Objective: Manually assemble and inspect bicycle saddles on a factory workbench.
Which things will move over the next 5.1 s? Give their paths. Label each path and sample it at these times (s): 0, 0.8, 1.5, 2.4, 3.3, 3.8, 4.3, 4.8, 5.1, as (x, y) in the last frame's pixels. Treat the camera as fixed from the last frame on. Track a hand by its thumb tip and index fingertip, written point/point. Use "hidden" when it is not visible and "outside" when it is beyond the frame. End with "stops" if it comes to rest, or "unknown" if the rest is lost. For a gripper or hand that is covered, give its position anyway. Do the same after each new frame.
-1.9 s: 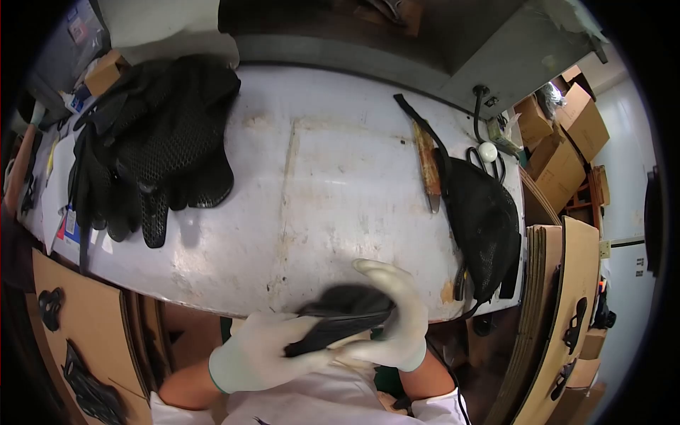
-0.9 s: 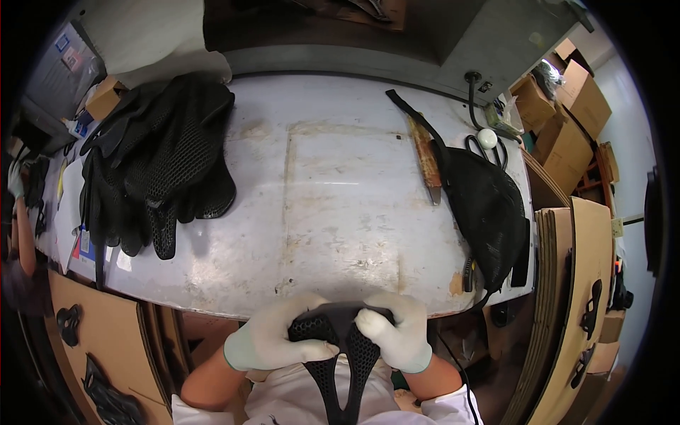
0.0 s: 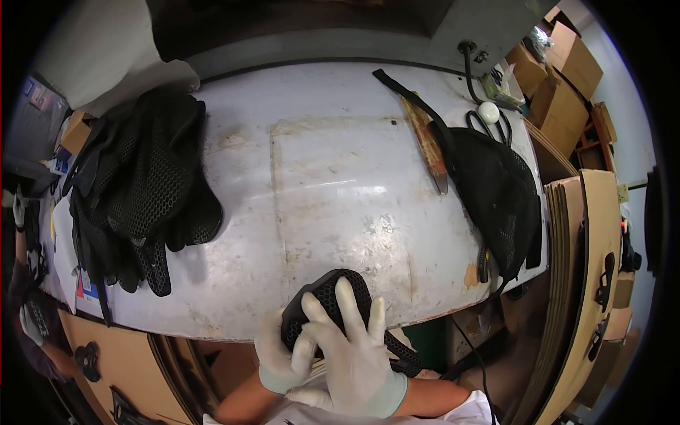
black saddle with honeycomb padding: (331, 313) (337, 323) (338, 322) (319, 311) (356, 366) (353, 367) (358, 373) stops
left hand: (302, 329)/(288, 303) (291, 338)/(278, 317) (291, 343)/(270, 314) (290, 328)/(276, 303) (345, 365)/(346, 336) (342, 372)/(348, 345) (356, 384)/(350, 357) (356, 382)/(346, 357) (357, 381)/(351, 352)
right hand: (286, 389)/(307, 332) (288, 421)/(303, 344) (290, 423)/(306, 343) (331, 402)/(338, 339) (368, 363)/(366, 342) (371, 368)/(357, 343) (380, 361)/(361, 343) (373, 354)/(363, 350) (372, 367)/(362, 352)

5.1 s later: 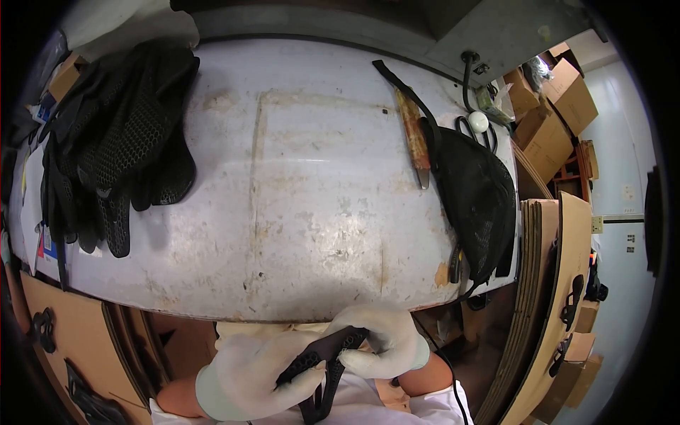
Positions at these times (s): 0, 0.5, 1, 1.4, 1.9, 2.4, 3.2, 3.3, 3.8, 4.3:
black saddle with honeycomb padding: (325, 363) (329, 364) (322, 360) (318, 356) (317, 354) (319, 354) (321, 349) (322, 347) (323, 358) (325, 374)
left hand: (322, 370)/(317, 338) (322, 375)/(316, 344) (316, 367)/(311, 337) (310, 361)/(312, 331) (312, 355)/(309, 327) (315, 356)/(312, 330) (303, 354)/(308, 316) (301, 355)/(304, 318) (309, 365)/(303, 342) (295, 395)/(306, 361)
right hand: (338, 357)/(327, 340) (339, 354)/(333, 342) (335, 364)/(324, 339) (326, 365)/(327, 336) (332, 359)/(327, 324) (329, 359)/(338, 329) (340, 326)/(336, 326) (337, 327)/(333, 327) (345, 336)/(338, 330) (341, 356)/(338, 346)

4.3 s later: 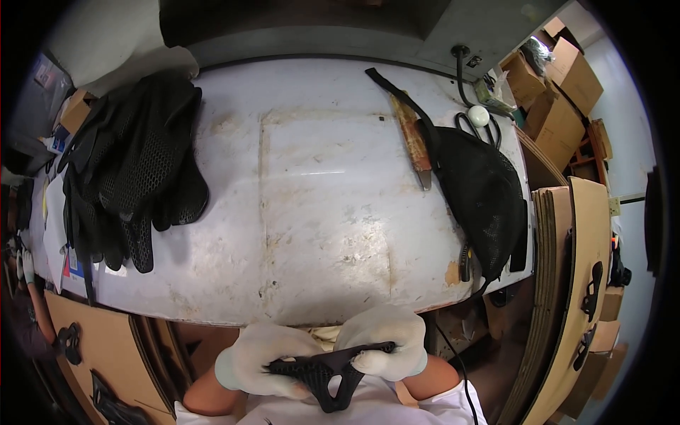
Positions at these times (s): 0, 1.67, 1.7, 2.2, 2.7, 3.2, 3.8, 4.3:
black saddle with honeycomb padding: (334, 374) (312, 236) (359, 224) (593, 376) stops
black honeycomb saddle pad: (140, 178) (140, 178) (140, 178) (140, 178) (153, 172) (316, 206) (383, 228) (383, 214)
black honeycomb saddle pad: hidden hidden hidden hidden hidden (263, 247) (255, 229) (115, 154)
left hand: (305, 393)/(318, 362) (241, 264)/(224, 214) (239, 273)/(236, 208) (251, 289)/(256, 266) (170, 206)/(146, 165) (236, 165)/(245, 179) (251, 264)/(224, 212) (94, 212)/(79, 178)
right hand: (349, 356)/(348, 348) (369, 308)/(360, 309) (400, 301)/(381, 301) (563, 302)/(568, 288) (359, 302)/(352, 286) (365, 260)/(369, 217) (451, 256)/(437, 245) (447, 248)/(434, 238)

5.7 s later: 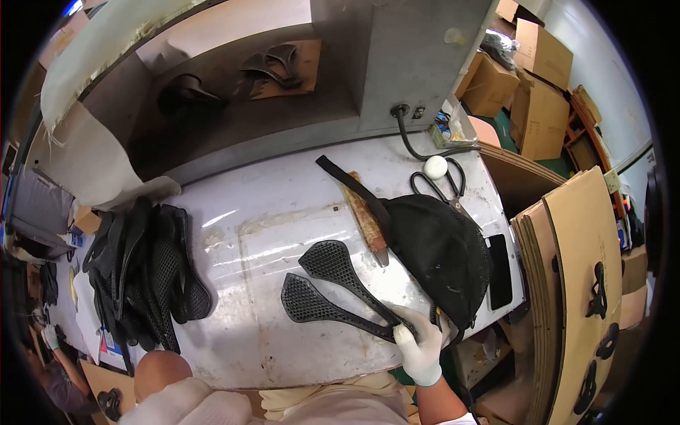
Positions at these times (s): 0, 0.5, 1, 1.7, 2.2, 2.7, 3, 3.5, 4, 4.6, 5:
black honeycomb saddle pad: (337, 293) (332, 291) (327, 298) (303, 129) (250, 70) stops
black honeycomb saddle pad: (271, 66) (271, 66) (268, 64) (252, 302) (252, 302) (252, 302) (252, 302) (252, 302) (252, 302) (245, 307) (239, 336)
smooth black saddle base: (186, 96) (186, 96) (186, 96) (186, 96) (186, 96) (195, 107) (193, 199) (253, 301) (334, 351) (325, 354) (297, 370)
smooth black saddle base: hidden hidden hidden hidden hidden outside outside outside (169, 178) (186, 99) (186, 99)
left hand: (275, 413)/outside (286, 115)/(271, 103) (298, 77)/(269, 65) (254, 371)/(211, 349) (250, 367)/(223, 351) (244, 369)/(220, 357) outside outside (157, 213)/(179, 198) (229, 323)/(238, 310) (218, 351)/(219, 337)
right hand: (395, 329)/(391, 310) (389, 327)/(388, 307) (395, 325)/(391, 309) (397, 178)/(380, 153) (242, 111)/(246, 106) (237, 107)/(244, 107) (333, 203)/(308, 197) (387, 295)/(371, 273) (419, 327)/(417, 312) (345, 332)/(360, 303) (308, 361)/(322, 332)

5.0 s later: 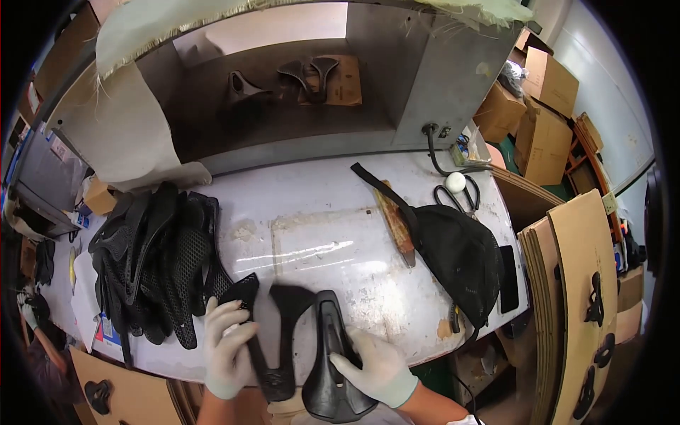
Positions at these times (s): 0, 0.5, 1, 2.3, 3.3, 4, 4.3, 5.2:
black honeycomb saddle pad: (271, 329) (324, 350) (330, 351) (331, 364) (336, 374) stops
smooth black saddle base: (334, 363) (320, 357) (321, 346) (323, 378) (323, 385) (323, 384) (325, 383) (333, 380)
left hand: (248, 343)/(255, 328) (312, 368)/(297, 324) (317, 357)/(307, 319) (323, 364)/(308, 327) (316, 345)/(318, 310) (319, 344)/(320, 312) (319, 347)/(320, 312) outside/(318, 394)
right hand: (337, 358)/(352, 331) (342, 359)/(343, 315) (345, 353)/(342, 319) (339, 367)/(339, 332) outside/(350, 403) outside/(355, 403) (366, 416)/(348, 400) (368, 416)/(353, 392)

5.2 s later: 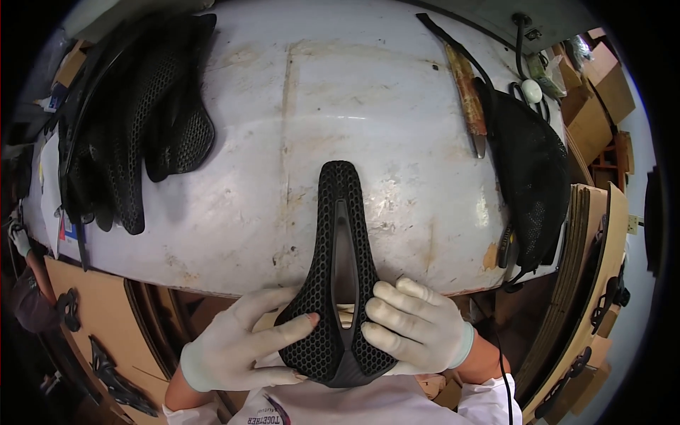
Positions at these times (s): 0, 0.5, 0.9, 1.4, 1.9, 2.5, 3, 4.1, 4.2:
black honeycomb saddle pad: (341, 289) (338, 288) (336, 288) (335, 282) (334, 284) (329, 340) (338, 357) (324, 359) (324, 359)
smooth black saddle base: (344, 303) (343, 302) (339, 302) (335, 296) (336, 296) (332, 352) (339, 369) (329, 348) (328, 348)
left hand: (303, 379)/(316, 320) (303, 383)/(313, 335) (310, 386)/(322, 332) (298, 349)/(318, 341) (309, 372)/(296, 298) (330, 342)/(323, 285) (342, 369)/(335, 301) (322, 384)/(332, 362) (325, 386)/(333, 362)
right hand: (379, 362)/(367, 323) (378, 362)/(366, 325) (378, 354)/(362, 324) (377, 346)/(358, 328) (375, 352)/(356, 325) (378, 394)/(361, 374) (347, 347)/(336, 311) (321, 407)/(362, 379) (319, 404)/(359, 378)

